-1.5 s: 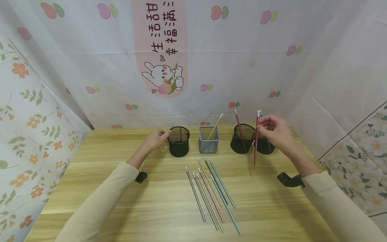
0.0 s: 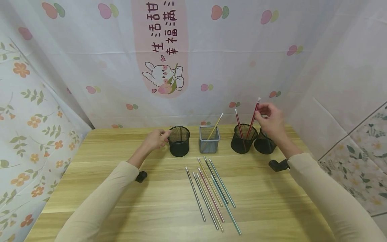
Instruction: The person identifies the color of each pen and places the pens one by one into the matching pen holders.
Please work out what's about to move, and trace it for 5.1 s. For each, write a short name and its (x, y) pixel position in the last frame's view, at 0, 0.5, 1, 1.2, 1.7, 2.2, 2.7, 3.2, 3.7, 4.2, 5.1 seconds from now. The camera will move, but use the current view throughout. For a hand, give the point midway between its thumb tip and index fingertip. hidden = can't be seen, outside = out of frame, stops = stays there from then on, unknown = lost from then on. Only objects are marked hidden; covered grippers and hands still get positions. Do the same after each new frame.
red pencil: (252, 123) (246, 130) (241, 129) stops
teal pencil: (223, 183) (223, 183) (223, 183) (223, 183) (223, 183) (223, 183) (223, 183) (223, 183) (223, 183) (226, 184) (233, 178)
right hand: (259, 110) (250, 121) (252, 125) (253, 127) (250, 132) (243, 143) (233, 156) (225, 167) (221, 172) (223, 175) (229, 170)

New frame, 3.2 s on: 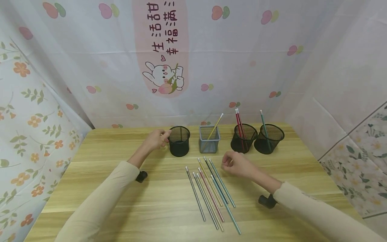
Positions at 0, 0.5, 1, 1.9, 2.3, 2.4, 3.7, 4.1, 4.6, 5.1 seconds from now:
teal pencil: (223, 183) (223, 183) (226, 184) (233, 178) (235, 174) (236, 172) (256, 144) (262, 138) (268, 132) (275, 127)
right hand: (225, 167) (221, 172) (223, 175) (229, 170) (232, 166) (233, 163) (258, 136) (264, 131) (270, 125) (279, 121)

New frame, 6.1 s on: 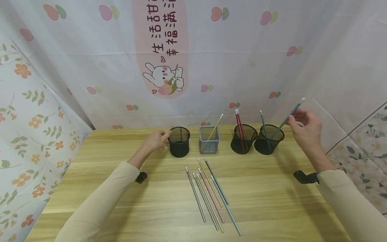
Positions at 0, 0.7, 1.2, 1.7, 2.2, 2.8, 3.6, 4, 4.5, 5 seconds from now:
teal pencil: (286, 120) (272, 127) (267, 130) stops
right hand: (294, 115) (277, 120) (272, 124) (273, 128) (263, 135) (248, 145) (229, 164) (221, 170) (213, 170) (215, 172)

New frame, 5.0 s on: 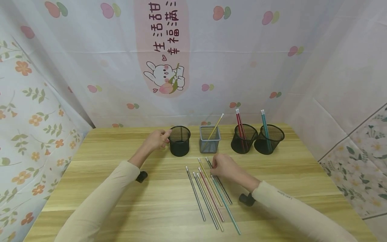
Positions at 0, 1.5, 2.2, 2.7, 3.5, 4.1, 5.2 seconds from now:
black pencil: (220, 181) (227, 177) (220, 167) (211, 158) (195, 140) (189, 129) (181, 135)
right hand: (215, 171) (223, 168) (219, 159) (211, 151) (198, 134) (192, 124) (184, 129)

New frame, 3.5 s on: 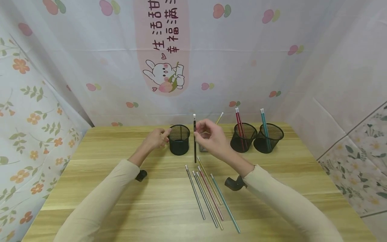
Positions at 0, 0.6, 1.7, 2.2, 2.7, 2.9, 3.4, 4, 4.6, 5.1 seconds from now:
black pencil: (195, 138) (188, 128) (181, 134) (179, 130) stops
teal pencil: (226, 203) (226, 203) (226, 203) (226, 203) (226, 203) (226, 203) (226, 203) (226, 203) (227, 201) (233, 196)
right hand: (197, 133) (192, 123) (184, 128) (193, 136) (208, 153) (213, 160) (217, 176) (218, 181) (218, 181) (220, 178)

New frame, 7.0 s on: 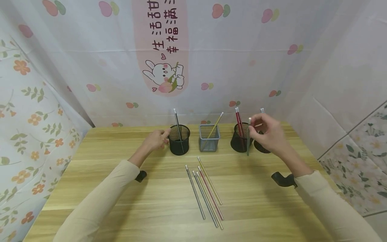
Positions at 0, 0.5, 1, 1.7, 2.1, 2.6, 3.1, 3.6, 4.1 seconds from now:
teal pencil: (249, 137) (268, 118) (279, 111) (268, 129) (268, 124) stops
right hand: (254, 127) (277, 106) (293, 98) (272, 119) (273, 118) (262, 122) (236, 141) (216, 164) (207, 171)

